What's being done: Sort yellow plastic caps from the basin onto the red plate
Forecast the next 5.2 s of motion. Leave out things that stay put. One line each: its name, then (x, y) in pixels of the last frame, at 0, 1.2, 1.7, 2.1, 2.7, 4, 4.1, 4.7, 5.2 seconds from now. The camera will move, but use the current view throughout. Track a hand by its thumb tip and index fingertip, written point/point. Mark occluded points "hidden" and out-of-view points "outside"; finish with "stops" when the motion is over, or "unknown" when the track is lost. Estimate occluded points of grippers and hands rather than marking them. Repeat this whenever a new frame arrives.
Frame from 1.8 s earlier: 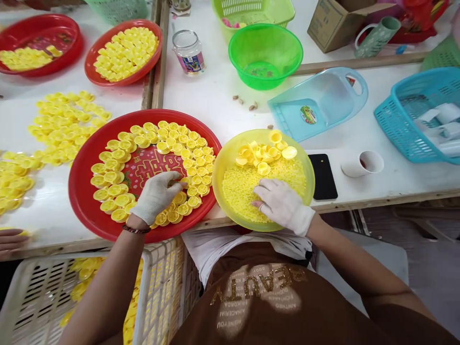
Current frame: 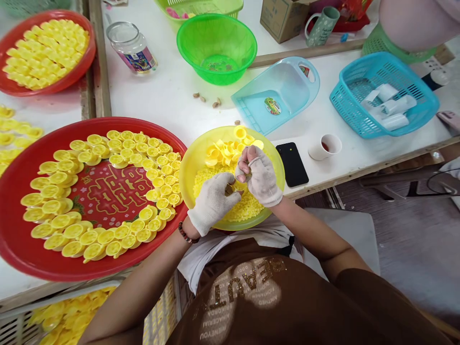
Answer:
yellow plastic cap: (236, 187) (224, 182) (222, 185) (221, 184) (138, 205) stops
yellow plastic cap: hidden hidden hidden hidden hidden (235, 184) (234, 184) (230, 178) (144, 191)
left hand: (237, 191)/(235, 188) (225, 189)/(223, 184) (222, 190)/(220, 185) (222, 189)/(218, 184) (134, 211)/(135, 204) (231, 182)/(229, 184) (230, 182)/(227, 185) (223, 183)/(225, 172) (159, 195)/(159, 182)
right hand: (255, 141)/(248, 162) (221, 183)/(227, 178) (225, 184)/(231, 180) (237, 174)/(234, 175) (233, 189)/(229, 191) (243, 138)/(240, 156) (246, 138)/(243, 155) (236, 171)/(239, 176) (230, 179)/(229, 180)

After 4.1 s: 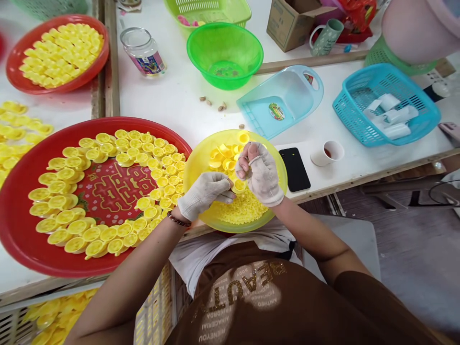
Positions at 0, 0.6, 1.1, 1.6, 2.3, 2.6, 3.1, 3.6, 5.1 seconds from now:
yellow plastic cap: (239, 187) (236, 181) (161, 187) (129, 214) stops
yellow plastic cap: hidden hidden hidden hidden (229, 159) (229, 169) (237, 186) (233, 187) (149, 187)
left hand: (234, 185)/(231, 187) (226, 185)/(229, 174) (164, 194)/(166, 182) (124, 218)/(123, 220) (229, 168)/(227, 168) (226, 175)/(227, 172) (238, 191)/(236, 185) (235, 192)/(232, 184) (235, 163)/(235, 162)
right hand: (252, 143)/(248, 159) (241, 174)/(242, 179) (234, 181)/(233, 182) (222, 210)/(228, 207) (261, 143)/(256, 159) (259, 133)/(250, 154) (253, 140)/(246, 158) (250, 150)/(248, 164) (256, 151)/(254, 167)

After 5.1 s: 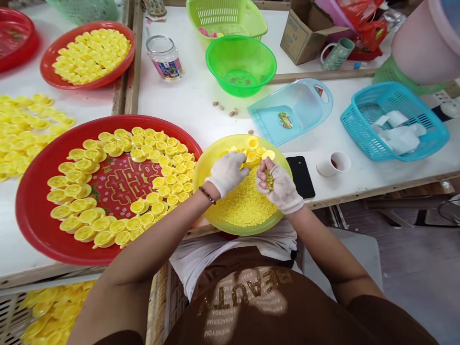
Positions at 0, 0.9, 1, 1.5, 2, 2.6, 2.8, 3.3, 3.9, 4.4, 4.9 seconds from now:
yellow plastic cap: (245, 163) (241, 176) (242, 177) (241, 178) (232, 184) (155, 172) stops
yellow plastic cap: hidden hidden hidden hidden hidden hidden hidden (242, 169) (249, 186) (244, 186) (240, 188)
left hand: (244, 166)/(243, 165) (240, 180)/(242, 175) (240, 183)/(242, 175) (237, 186)/(240, 179) (231, 190)/(229, 177) (153, 179)/(154, 170) (173, 164)/(173, 158) (239, 173)/(240, 166) (249, 193)/(243, 187) (246, 192)/(242, 187) (244, 196)/(238, 185)
right hand: (267, 156)/(263, 171) (251, 128)/(251, 145) (252, 131)/(252, 148) (252, 136)/(254, 150) (254, 166)/(255, 175) (231, 205)/(237, 198) (224, 213)/(232, 209) (270, 153)/(268, 165) (267, 143)/(259, 161) (256, 157)/(252, 170) (260, 158)/(254, 167)

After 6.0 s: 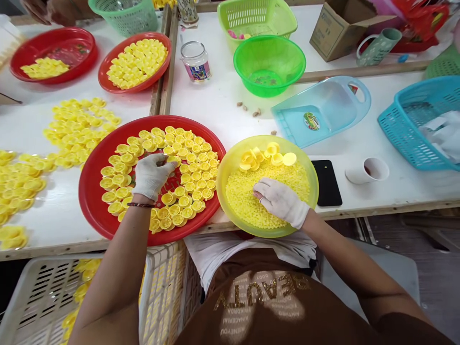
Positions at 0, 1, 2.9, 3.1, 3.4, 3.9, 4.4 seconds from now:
yellow plastic cap: hidden (255, 162) (159, 155) (159, 153) stops
yellow plastic cap: hidden hidden (252, 175) (252, 175) (253, 173) (269, 184) (265, 183)
right hand: (256, 194)/(257, 197) (283, 158)/(280, 170) (259, 195)/(256, 195) (250, 212)/(255, 206) (250, 200)/(258, 206) (298, 137)/(287, 159) (298, 141)/(289, 162)

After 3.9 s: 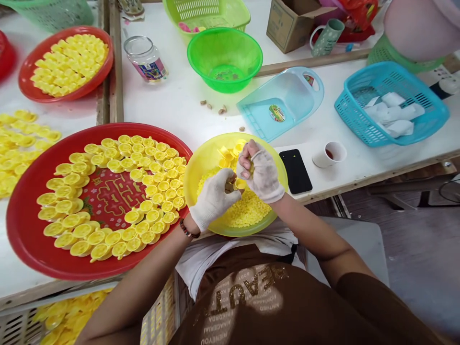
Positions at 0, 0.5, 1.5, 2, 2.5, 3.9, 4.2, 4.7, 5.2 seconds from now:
yellow plastic cap: (238, 184) (234, 184) (159, 179) (89, 181) (96, 174) stops
yellow plastic cap: hidden hidden hidden hidden (223, 155) (236, 186) (231, 181) (227, 189) (85, 192)
left hand: (240, 190)/(235, 183) (235, 192)/(235, 179) (167, 185)/(157, 178) (104, 183)/(92, 175) (223, 157)/(221, 153) (237, 192)/(240, 187) (232, 189)/(233, 180) (235, 195)/(234, 182) (105, 190)/(97, 187)
right hand: (253, 135)/(249, 157) (253, 139)/(251, 160) (237, 183)/(233, 183) (233, 194)/(227, 193) (219, 211)/(226, 212) (246, 140)/(244, 157) (243, 159)/(246, 169) (235, 172)/(239, 180) (231, 192)/(235, 196)

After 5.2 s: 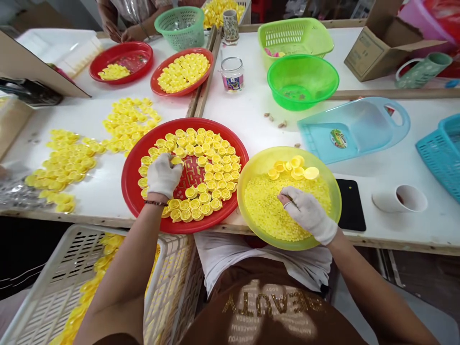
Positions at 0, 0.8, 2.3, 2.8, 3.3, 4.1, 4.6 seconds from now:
yellow plastic cap: hidden (282, 168) (286, 196) (284, 195) (284, 195) (171, 168) (175, 166)
left hand: (183, 164)/(178, 160) (277, 174)/(273, 172) (280, 201)/(281, 194) (280, 200)/(279, 193) (281, 200)/(279, 192) (176, 171)/(171, 170) (218, 165)/(218, 161)
right hand: (280, 198)/(282, 204) (270, 203)/(277, 210) (291, 193)/(289, 194) (296, 187)/(292, 188) (299, 187)/(295, 184) (287, 201)/(285, 198) (291, 203)/(287, 200)

